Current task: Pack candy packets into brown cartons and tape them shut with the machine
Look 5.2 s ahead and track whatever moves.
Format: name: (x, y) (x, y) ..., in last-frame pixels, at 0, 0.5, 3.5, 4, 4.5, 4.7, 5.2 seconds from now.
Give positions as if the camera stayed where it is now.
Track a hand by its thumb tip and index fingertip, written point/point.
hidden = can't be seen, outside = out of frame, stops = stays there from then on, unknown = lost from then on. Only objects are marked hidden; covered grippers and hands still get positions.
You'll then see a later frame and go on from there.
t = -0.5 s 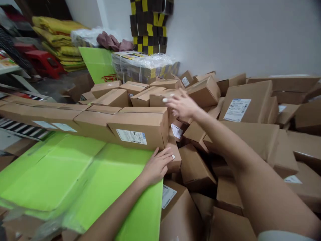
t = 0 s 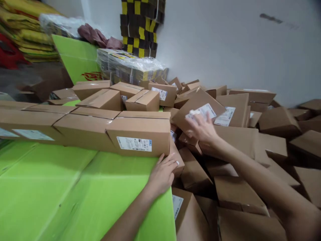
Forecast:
labelled brown carton: (198, 114) (191, 70) (181, 80) stops
labelled brown carton: (143, 101) (143, 101) (143, 101) (132, 113) (164, 113) (178, 114) (185, 107)
labelled brown carton: (139, 133) (139, 133) (139, 133) (139, 133) (139, 133) (139, 133) (148, 137)
left hand: (170, 173)/(180, 166) (165, 178)/(178, 168) (181, 173)/(184, 170) (181, 176)/(184, 172) (184, 177)/(186, 173) (181, 183)/(186, 173) (169, 174)/(180, 168)
right hand: (191, 128)/(189, 117) (202, 82)/(202, 74) unknown

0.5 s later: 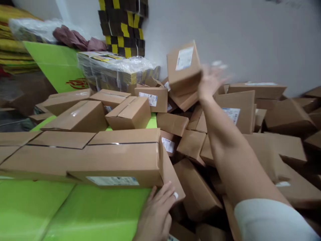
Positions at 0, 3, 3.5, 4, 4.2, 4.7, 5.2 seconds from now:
labelled brown carton: (183, 67) (173, 79) stops
labelled brown carton: (129, 112) (129, 112) (121, 124) (157, 121) (174, 120) (181, 115) (173, 107)
labelled brown carton: (120, 157) (120, 157) (120, 157) (120, 157) (120, 157) (137, 159) (144, 115)
left hand: (163, 215)/(179, 197) (184, 203)/(187, 196) (184, 204)/(188, 197) (188, 205)/(190, 198) (184, 212)/(189, 197) (167, 210)/(181, 200) (166, 206)/(176, 190)

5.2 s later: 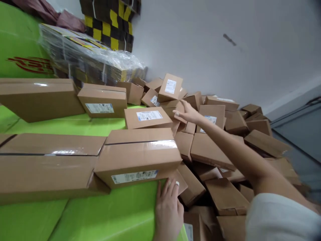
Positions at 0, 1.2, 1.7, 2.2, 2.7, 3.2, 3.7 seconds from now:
labelled brown carton: (173, 112) hidden (181, 122) (177, 98) (168, 90) hidden hidden

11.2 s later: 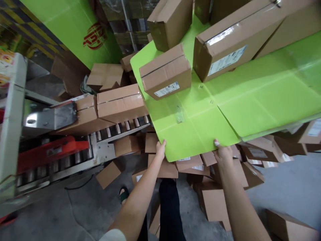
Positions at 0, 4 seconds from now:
right hand: (213, 139)/(221, 138) outside

